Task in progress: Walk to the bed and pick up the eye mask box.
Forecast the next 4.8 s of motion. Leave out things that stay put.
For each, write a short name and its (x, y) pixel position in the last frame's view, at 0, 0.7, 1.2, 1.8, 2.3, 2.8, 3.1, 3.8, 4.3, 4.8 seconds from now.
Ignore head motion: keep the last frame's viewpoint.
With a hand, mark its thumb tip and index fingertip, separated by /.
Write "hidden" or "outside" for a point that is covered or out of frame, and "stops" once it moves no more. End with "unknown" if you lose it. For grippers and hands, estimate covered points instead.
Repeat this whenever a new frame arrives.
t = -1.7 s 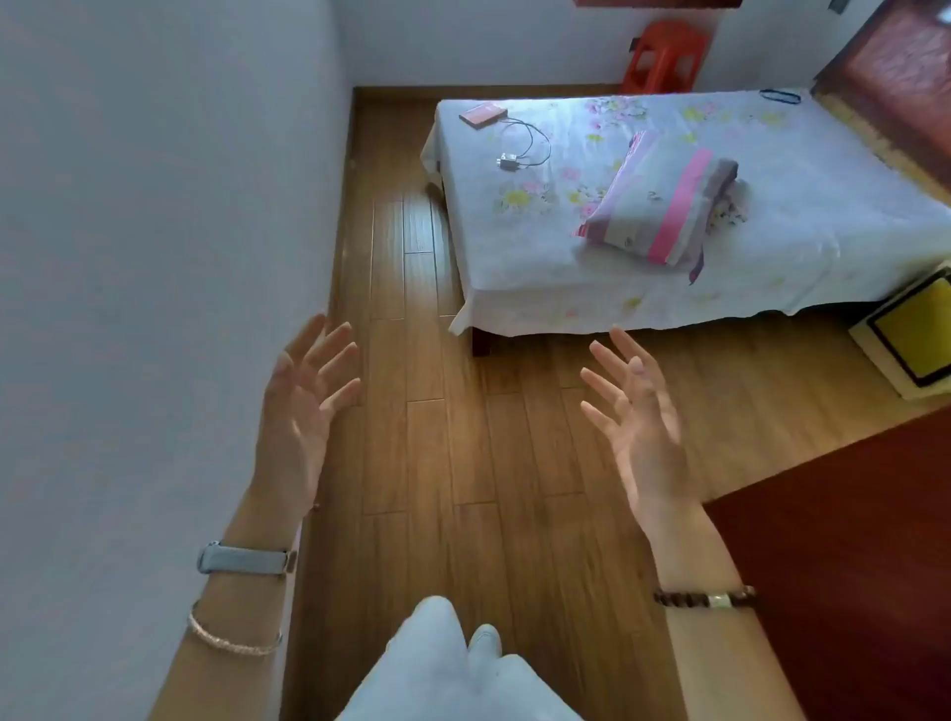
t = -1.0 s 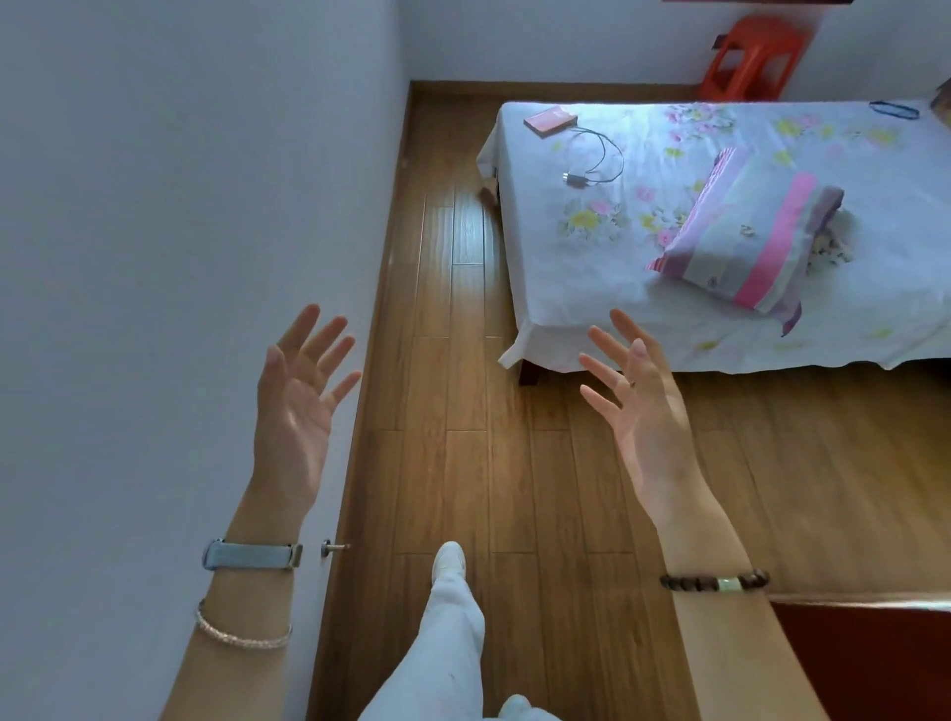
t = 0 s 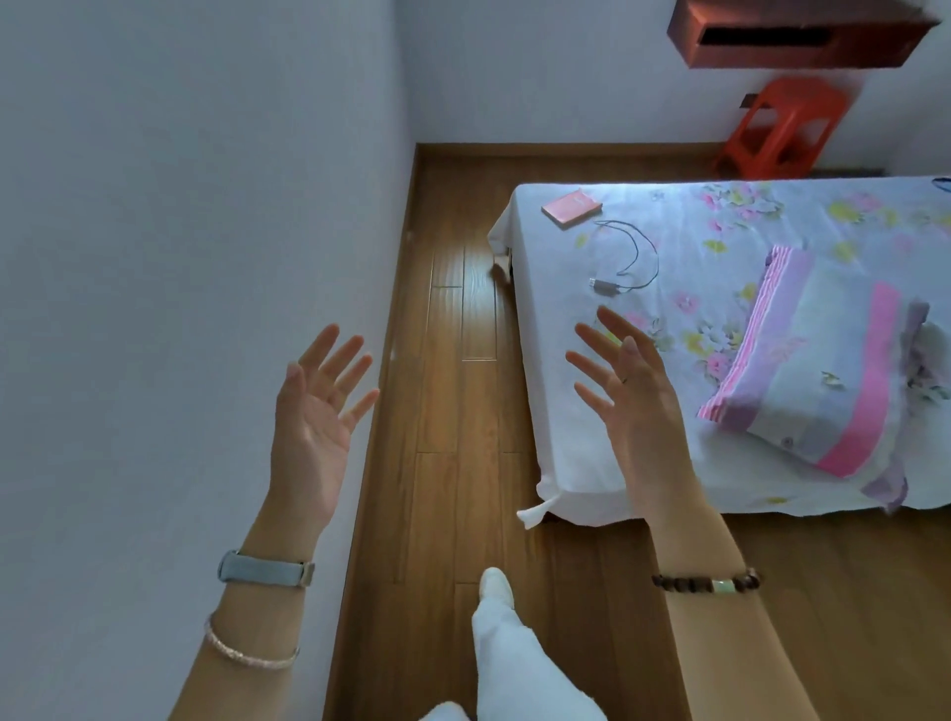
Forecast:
left hand: (297, 363)/(342, 326) (339, 148)/(371, 140) (345, 41)/(373, 42) outside outside outside outside outside outside outside
right hand: (626, 343)/(596, 311) (572, 138)/(557, 130) (522, 53)/(513, 51) outside outside outside outside outside outside outside

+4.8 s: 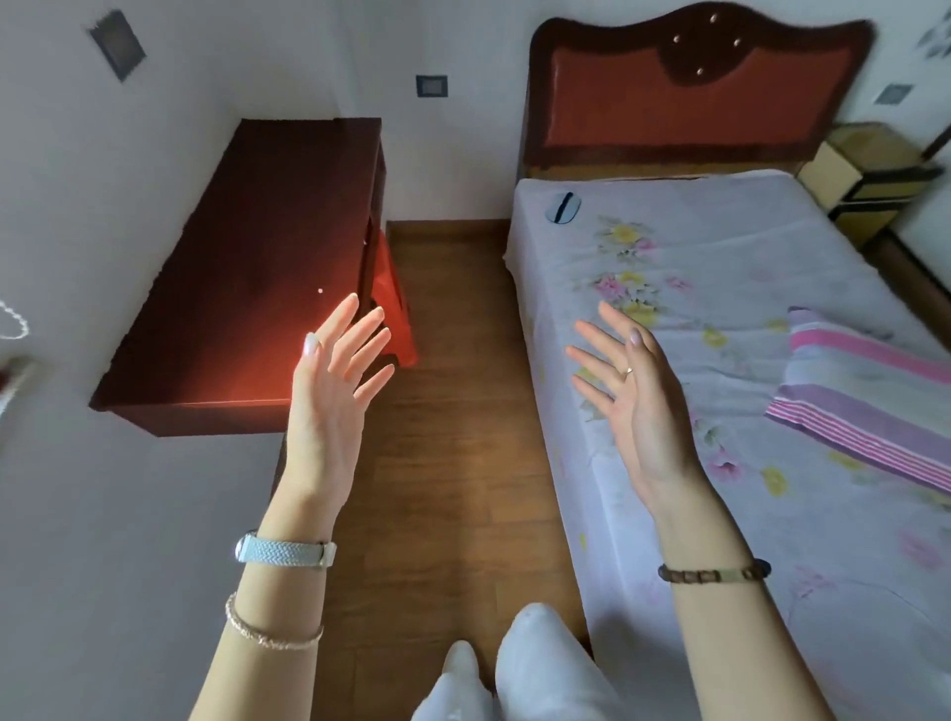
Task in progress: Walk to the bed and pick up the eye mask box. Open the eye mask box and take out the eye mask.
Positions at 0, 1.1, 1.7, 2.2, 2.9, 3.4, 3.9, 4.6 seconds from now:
light blue and black eye mask: (563, 208) (563, 208) (563, 208) (563, 208) (563, 208) (561, 206) (573, 180) (612, 38)
left hand: (318, 336)/(357, 297) (455, 71)/(456, 85) (466, 33)/(480, 40) (514, 51)/(522, 59) (547, 152)/(553, 158) (555, 187)/(559, 191) (567, 168)/(566, 166) (603, 33)/(610, 19)
right hand: (628, 328)/(599, 302) (595, 97)/(584, 93) (588, 56)/(583, 57) (604, 63)/(600, 65) (597, 156)/(592, 156) (582, 195)/(580, 199) (584, 172)/(591, 168) (618, 28)/(623, 21)

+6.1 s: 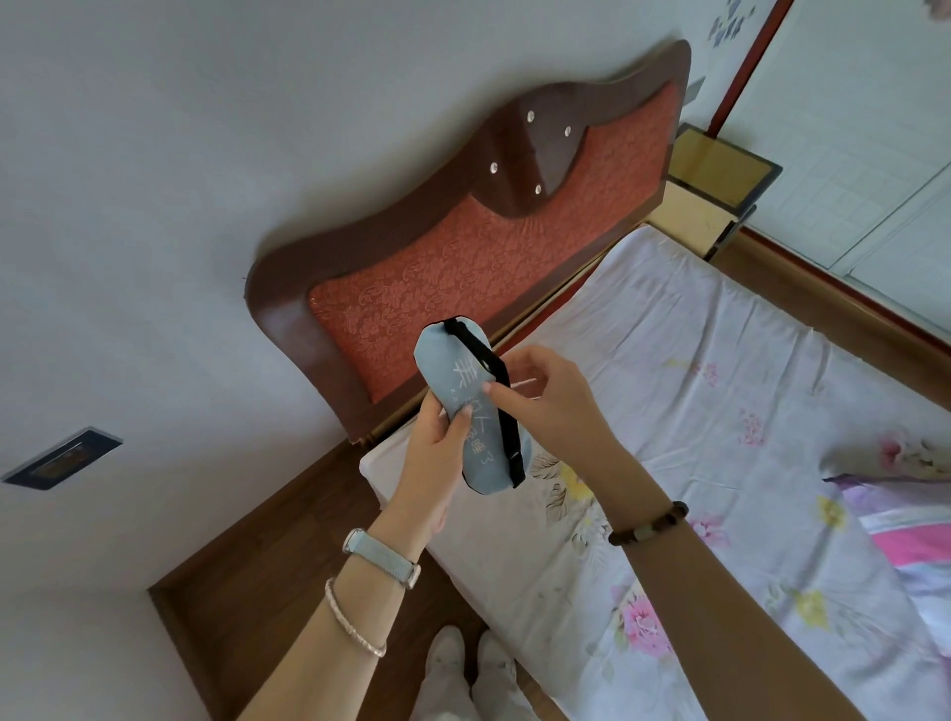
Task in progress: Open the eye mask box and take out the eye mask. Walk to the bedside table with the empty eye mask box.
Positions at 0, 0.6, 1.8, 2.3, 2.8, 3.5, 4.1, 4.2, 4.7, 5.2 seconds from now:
light blue and black eye mask: (475, 404) (502, 415) (511, 433) (523, 448) (582, 425) (743, 485) outside outside outside hidden
left hand: (468, 403)/(472, 372) (459, 422)/(465, 391) (522, 443)/(496, 403) (549, 440)/(532, 407) (598, 407)/(584, 382) (770, 467)/(768, 449) outside outside unknown
right hand: (484, 382)/(493, 371) (499, 352)/(492, 338) (579, 403)/(571, 380) (537, 423)/(514, 394) (613, 419)/(606, 405) (793, 502)/(779, 490) outside outside unknown

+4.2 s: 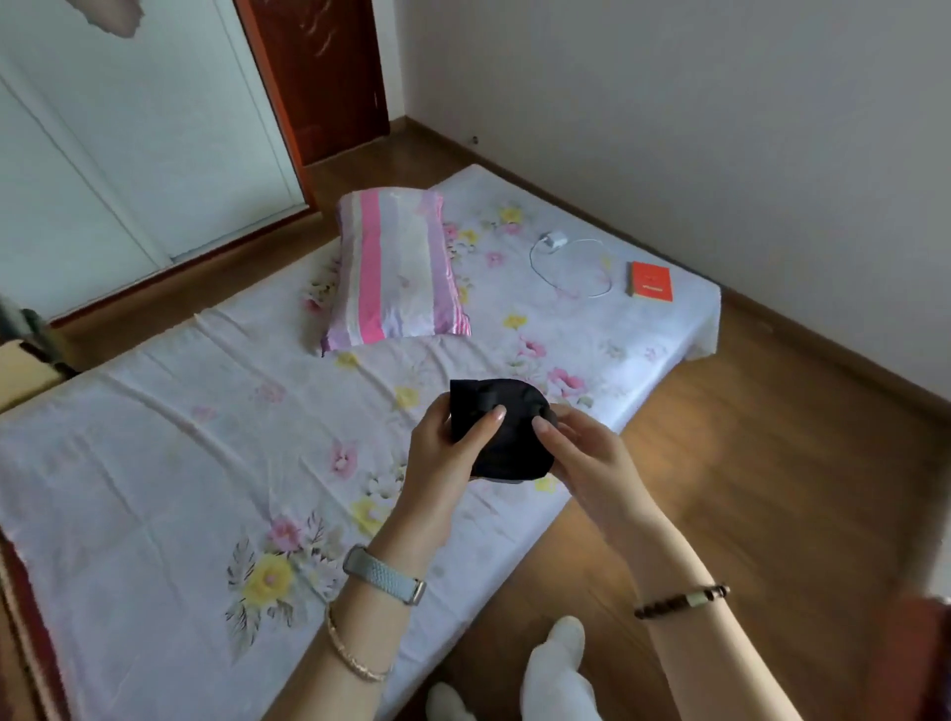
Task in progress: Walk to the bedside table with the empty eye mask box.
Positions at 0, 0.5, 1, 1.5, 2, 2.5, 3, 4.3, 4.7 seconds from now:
light blue and black eye mask: (504, 430) (719, 384) (878, 359) (935, 274) outside outside (918, 114) (734, 62) (664, 41)
left hand: (500, 411)/(493, 395) (709, 363)/(716, 354) (862, 337)/(876, 330) (928, 254)/(931, 253) (948, 211)/outside outside (910, 106)/(906, 105) (730, 59)/(720, 61) (660, 45)/(649, 47)
right hand: (539, 419)/(523, 414) (759, 383)/(736, 377) (926, 359)/(894, 356) outside outside outside (947, 103)/(924, 116) (739, 53)/(728, 57) (671, 29)/(660, 37)

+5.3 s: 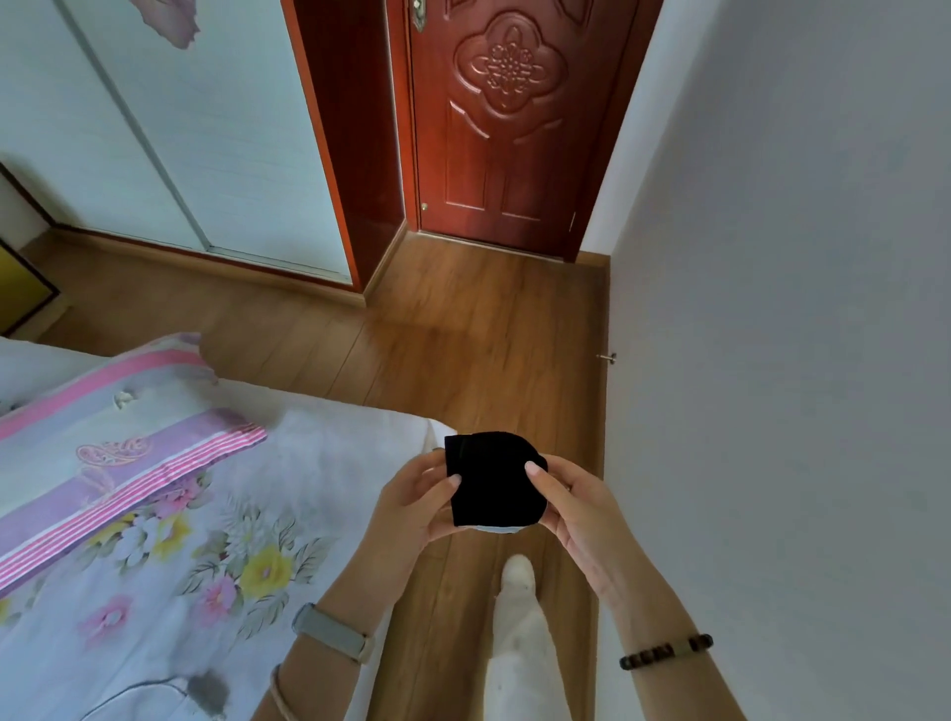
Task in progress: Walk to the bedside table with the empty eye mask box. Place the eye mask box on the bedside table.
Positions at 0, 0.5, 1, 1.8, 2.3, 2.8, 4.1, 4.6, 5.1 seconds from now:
light blue and black eye mask: (495, 480) (502, 288) (414, 187) (216, 110) (106, 84) outside outside outside outside
left hand: (454, 479)/(454, 454) (474, 288)/(475, 280) (392, 191)/(393, 189) (193, 115)/(190, 113) (85, 87)/(78, 87) outside outside outside outside
right hand: (528, 475)/(516, 459) (524, 277)/(515, 275) (427, 171)/(423, 177) (224, 95)/(221, 103) (114, 70)/(109, 80) outside outside outside outside

